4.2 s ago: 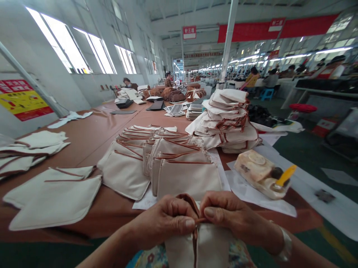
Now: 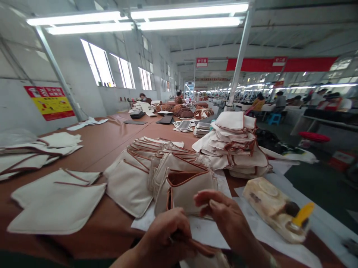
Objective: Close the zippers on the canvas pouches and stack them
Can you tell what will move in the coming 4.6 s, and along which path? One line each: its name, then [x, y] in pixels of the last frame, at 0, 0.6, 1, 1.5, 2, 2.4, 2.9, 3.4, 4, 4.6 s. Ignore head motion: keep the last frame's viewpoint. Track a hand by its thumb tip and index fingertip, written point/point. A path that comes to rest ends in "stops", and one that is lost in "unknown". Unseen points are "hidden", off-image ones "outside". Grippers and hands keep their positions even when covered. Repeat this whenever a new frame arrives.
cream canvas pouch with brown trim: [200, 255] [185, 250] [194, 254] [187, 258] outside outside [201, 264] [207, 266] [207, 260] [211, 266]
left hand: [199, 249]/[186, 241] [175, 247]/[169, 242] [197, 229]/[187, 235] [172, 234]/[178, 223] [203, 265]/[196, 256] outside/[200, 258] outside outside outside [211, 264]/[204, 257]
right hand: [207, 202]/[195, 198] [183, 205]/[175, 194] [202, 245]/[196, 218] [204, 234]/[199, 237] [209, 255]/[200, 254] [210, 256]/[201, 241] [223, 241]/[215, 239] [217, 259]/[208, 261] [218, 244]/[211, 248] [211, 242]/[218, 258]

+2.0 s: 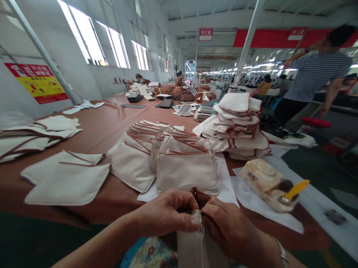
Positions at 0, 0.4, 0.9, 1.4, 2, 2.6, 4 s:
cream canvas pouch with brown trim: [196, 238] [197, 237] [197, 232] [201, 236] [200, 233] [205, 237] [207, 240]
left hand: [204, 229]/[197, 222] [207, 232]/[200, 223] [205, 240]/[202, 231] [215, 239]/[208, 238] [220, 241]/[207, 235] [211, 228]/[204, 223] [206, 223]/[203, 226]
right hand: [208, 221]/[200, 220] [209, 222]/[202, 211] [223, 210]/[215, 209] [216, 224]/[207, 226] [218, 212]/[211, 215] [210, 211]/[217, 224] [214, 221]/[213, 226]

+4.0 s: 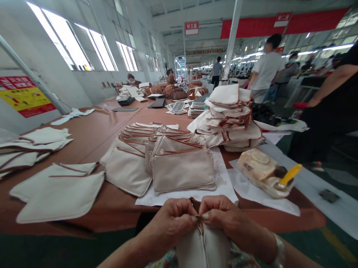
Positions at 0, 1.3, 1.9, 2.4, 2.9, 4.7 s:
cream canvas pouch with brown trim: [201, 240] [199, 250] [205, 253] [204, 250] [204, 242] [198, 205]
left hand: [199, 223]/[196, 227] [201, 232]/[200, 238] [205, 237]/[198, 251] [209, 232]/[202, 238] [205, 218]/[186, 231] unknown
right hand: [206, 220]/[206, 225] [211, 243]/[199, 234] [211, 227]/[223, 246] [209, 223]/[215, 236] [208, 225]/[212, 234] [192, 218]/[196, 208]

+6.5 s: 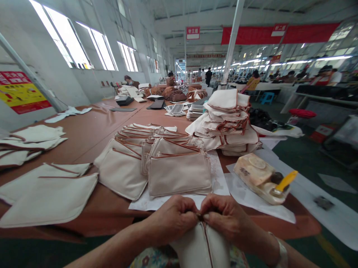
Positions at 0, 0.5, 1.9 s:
cream canvas pouch with brown trim: [201, 243] [202, 250] [204, 245]
left hand: [195, 222]/[196, 227] [211, 228]/[212, 236] [199, 207]/[198, 228]
right hand: [204, 218]/[203, 221] [214, 235]/[214, 237] [211, 218]/[220, 228]

